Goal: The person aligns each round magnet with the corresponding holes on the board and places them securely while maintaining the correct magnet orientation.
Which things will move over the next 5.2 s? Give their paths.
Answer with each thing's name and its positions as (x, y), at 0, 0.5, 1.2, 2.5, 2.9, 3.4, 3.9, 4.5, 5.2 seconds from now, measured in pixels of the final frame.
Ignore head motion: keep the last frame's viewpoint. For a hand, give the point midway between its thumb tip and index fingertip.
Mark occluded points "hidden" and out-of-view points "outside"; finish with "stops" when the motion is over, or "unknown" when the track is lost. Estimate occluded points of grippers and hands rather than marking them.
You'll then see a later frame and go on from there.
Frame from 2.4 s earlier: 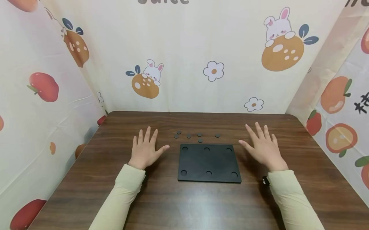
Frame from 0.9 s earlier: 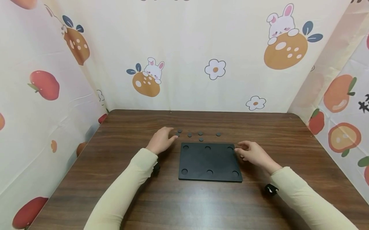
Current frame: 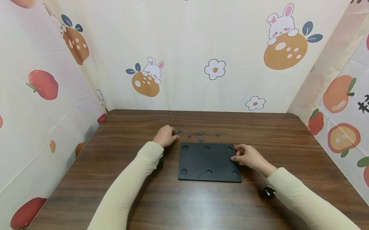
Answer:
small round dark magnet: (177, 135) (177, 135) (176, 135) (176, 137) (178, 138) (181, 141) (185, 144) (186, 147) (186, 147)
left hand: (177, 136) (177, 136) (177, 136) (176, 142) (178, 142) (181, 144) (186, 147) (187, 149) (187, 149)

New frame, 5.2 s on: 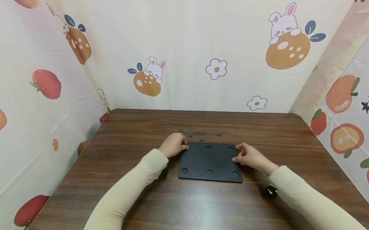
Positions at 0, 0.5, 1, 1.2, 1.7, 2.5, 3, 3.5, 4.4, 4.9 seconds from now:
left hand: (188, 149) (188, 148) (188, 148) (188, 148) (187, 143) (182, 130) (181, 128) (181, 128) (181, 132) (180, 132)

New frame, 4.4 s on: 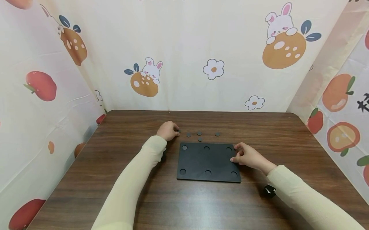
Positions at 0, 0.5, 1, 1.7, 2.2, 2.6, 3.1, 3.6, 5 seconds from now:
small round dark magnet: (178, 131) (179, 132) (179, 132) (180, 133) (179, 134) (179, 135) (180, 140) (182, 144) (182, 164)
left hand: (179, 132) (178, 133) (179, 133) (180, 135) (179, 135) (180, 137) (181, 141) (182, 146) (182, 166)

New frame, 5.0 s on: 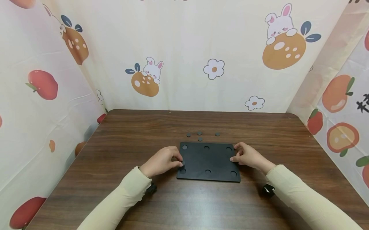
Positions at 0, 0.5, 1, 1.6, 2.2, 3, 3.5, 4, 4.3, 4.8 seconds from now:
small round dark magnet: (182, 163) (183, 169) stops
left hand: (182, 165) (182, 172) (182, 174) (183, 174) (183, 174) (185, 166) (185, 147) (186, 132) (187, 129) (190, 131)

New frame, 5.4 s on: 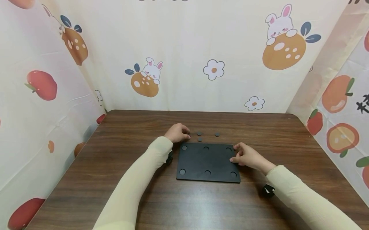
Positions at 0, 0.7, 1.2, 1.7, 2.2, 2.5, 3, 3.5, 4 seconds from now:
small round dark magnet: (189, 135) (188, 135) (188, 135) (190, 136) (196, 136) (198, 137) (202, 139) (206, 144) (207, 147)
left hand: (190, 135) (190, 136) (189, 137) (191, 138) (197, 138) (199, 138) (204, 141) (208, 145) (209, 149)

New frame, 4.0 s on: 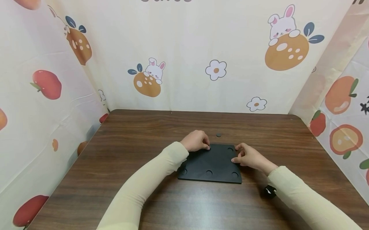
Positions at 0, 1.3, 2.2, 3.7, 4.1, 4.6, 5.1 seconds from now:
left hand: (210, 149) (210, 151) (210, 150) (189, 145) (184, 149) (183, 153) (183, 156)

